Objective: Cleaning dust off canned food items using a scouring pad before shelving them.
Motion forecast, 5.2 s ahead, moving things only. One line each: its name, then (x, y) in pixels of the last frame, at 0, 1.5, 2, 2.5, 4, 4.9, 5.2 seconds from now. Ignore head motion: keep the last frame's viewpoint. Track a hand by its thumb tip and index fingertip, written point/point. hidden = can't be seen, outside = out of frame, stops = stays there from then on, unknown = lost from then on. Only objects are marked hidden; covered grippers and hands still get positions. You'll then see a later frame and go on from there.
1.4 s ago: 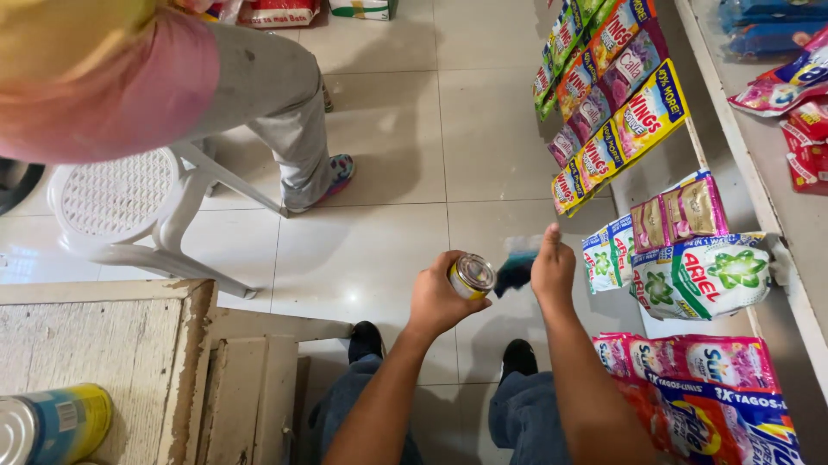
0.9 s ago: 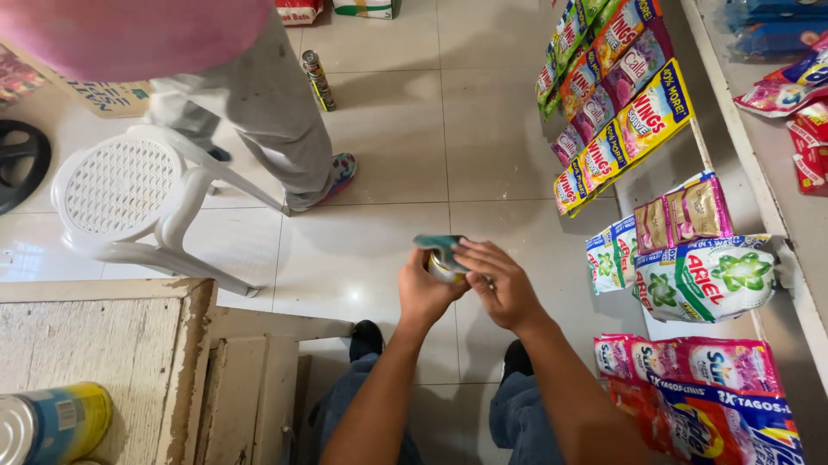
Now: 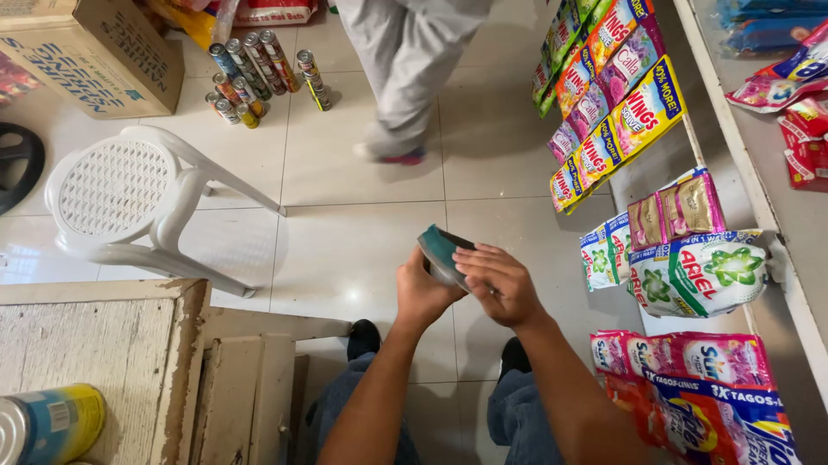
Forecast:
yellow and blue condensed milk can: (440, 269) (447, 261) (451, 266) (457, 270) (453, 266) (412, 254) (411, 257)
teal, gray and blue scouring pad: (446, 251) (461, 244) (465, 244) (466, 249) (452, 247) (430, 237) (433, 248)
left hand: (475, 278)/(448, 253) (477, 274)/(445, 241) (484, 278)/(451, 247) (490, 281)/(454, 241) (473, 273)/(441, 236) (389, 239)/(424, 236) (397, 238)/(429, 240)
right hand: (467, 276)/(460, 268) (478, 270)/(470, 263) (487, 265)/(478, 266) (489, 272)/(477, 277) (462, 275)/(465, 234) (432, 300)/(426, 267) (434, 302)/(428, 276)

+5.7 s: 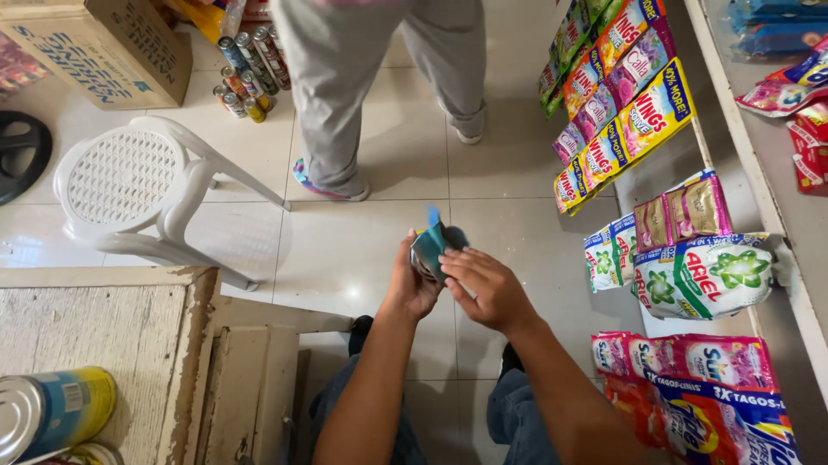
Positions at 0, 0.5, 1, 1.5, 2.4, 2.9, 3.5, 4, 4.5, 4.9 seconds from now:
yellow and blue condensed milk can: (423, 262) (416, 251) (412, 240) (445, 249) (435, 249) (436, 246) (447, 243) (443, 250) (446, 260) (441, 247)
teal, gray and blue scouring pad: (437, 244) (433, 249) (438, 252) (428, 269) (457, 264) (455, 258) (460, 262) (464, 276) (478, 261) (463, 284)
left hand: (410, 234)/(442, 239) (406, 233)/(439, 239) (404, 231)/(433, 234) (469, 262)/(424, 236) (416, 233)/(449, 236) (420, 233)/(449, 234) (437, 232)/(464, 235) (452, 247)/(421, 232) (468, 273)/(424, 247) (429, 240)/(429, 232)
right hand: (448, 283)/(442, 269) (442, 292)/(435, 282) (433, 295)/(431, 269) (487, 248)/(454, 240) (459, 273)/(456, 258) (457, 271)/(464, 235) (467, 274)/(461, 228) (469, 275)/(464, 228) (460, 272)/(469, 242) (463, 276)/(468, 241)

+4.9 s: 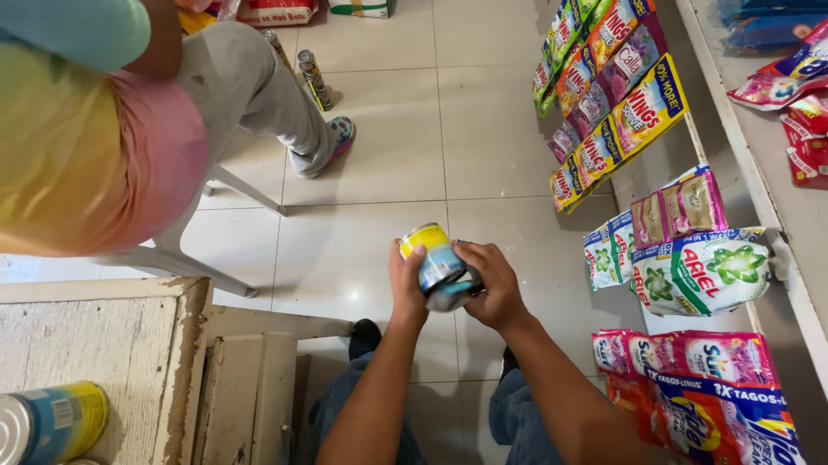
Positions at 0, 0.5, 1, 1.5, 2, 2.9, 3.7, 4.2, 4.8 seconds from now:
yellow and blue condensed milk can: (432, 256) (440, 254) (445, 257) (435, 254) (435, 257) (451, 258) (446, 255) (458, 259) (461, 277)
teal, gray and blue scouring pad: (454, 289) (453, 268) (458, 266) (450, 269) (447, 271) (465, 249) (459, 257) (472, 270) (471, 259)
left hand: (421, 249)/(420, 242) (422, 241)/(455, 250) (436, 242)/(465, 250) (434, 244)/(451, 248) (434, 252)/(453, 249) (473, 272)/(443, 240) (442, 250)/(430, 230) (454, 288)/(440, 230) (454, 300)/(456, 246)
right hand: (454, 282)/(458, 247) (456, 269)/(463, 231) (458, 257)/(491, 224) (464, 274)/(449, 232) (455, 274)/(451, 237) (467, 254)/(466, 237) (445, 273)/(455, 247) (473, 262)/(454, 255) (448, 274)/(457, 258)

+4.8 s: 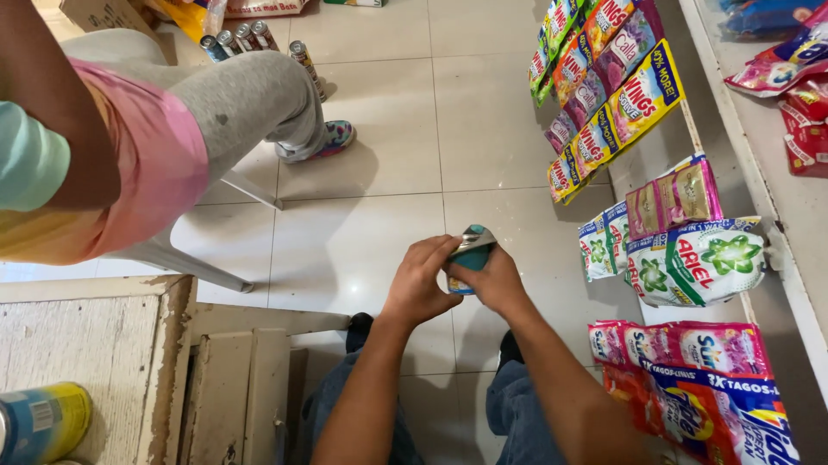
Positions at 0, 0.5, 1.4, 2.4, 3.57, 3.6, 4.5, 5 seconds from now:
teal, gray and blue scouring pad: (474, 251) (445, 275) (480, 250) (476, 244) (485, 241) (484, 244) hidden hidden
left hand: (457, 292)/(458, 238) (462, 311)/(460, 234) (460, 303)/(462, 238) (476, 297)/(467, 232) (479, 271)/(458, 222) (482, 270)/(460, 219) unknown
right hand: (450, 266)/(459, 249) (497, 260)/(461, 252) (472, 259)/(458, 247) (484, 253)/(454, 245) (481, 269)/(486, 229) (488, 274)/(486, 235) unknown

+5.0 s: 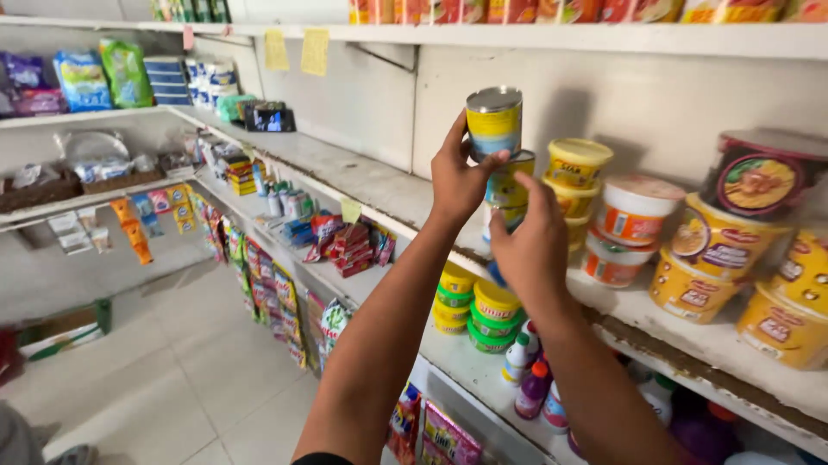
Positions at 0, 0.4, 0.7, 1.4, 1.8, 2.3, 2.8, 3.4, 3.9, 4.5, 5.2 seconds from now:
yellow and blue condensed milk can: (494, 125) (518, 130) (522, 126) (540, 120) (540, 120) hidden hidden hidden hidden hidden hidden
teal, gray and blue scouring pad: (497, 270) (498, 256) (497, 251) (510, 245) (456, 329) outside outside outside outside outside outside
left hand: (510, 152)/(473, 105) (517, 154)/(491, 116) (524, 146)/(500, 115) (525, 156)/(512, 144) (442, 339)/(439, 314) outside outside outside outside outside outside
right hand: (499, 206)/(531, 165) (491, 205)/(523, 151) (487, 201)/(525, 143) (509, 205)/(523, 179) (454, 325)/(451, 291) outside outside outside/(323, 451) (341, 463)/(329, 439) outside/(315, 462) outside/(329, 461)

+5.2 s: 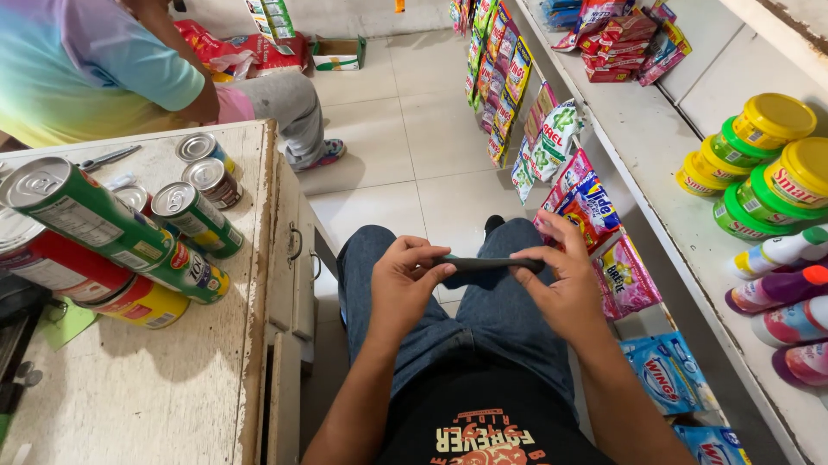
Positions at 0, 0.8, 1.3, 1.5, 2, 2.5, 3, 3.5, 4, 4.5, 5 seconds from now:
teal, gray and blue scouring pad: (486, 269) (501, 279) (515, 265) (507, 269) (486, 278) (486, 278) (489, 282) (490, 280) (494, 281) (498, 280) (508, 282)
large red can: (62, 264) (62, 264) (62, 264) (62, 264) (62, 264) (62, 264) (62, 264) (62, 264) outside outside outside
left hand: (452, 270)/(449, 250) (450, 257)/(444, 258) (417, 414)/(430, 322) outside/(431, 414) (361, 363)/(309, 339) (129, 191)/outside (126, 200)/outside (37, 234)/outside (89, 258)/outside (70, 261)/outside outside
right hand: (512, 273)/(515, 258) (532, 266)/(527, 260) (542, 252)/(518, 239) (532, 254)/(510, 242) (511, 258)/(485, 246) (512, 259)/(492, 249) (511, 262)/(491, 253) (514, 261)/(496, 254) (517, 262)/(496, 256) (519, 259)/(500, 252) (533, 262)/(509, 252)

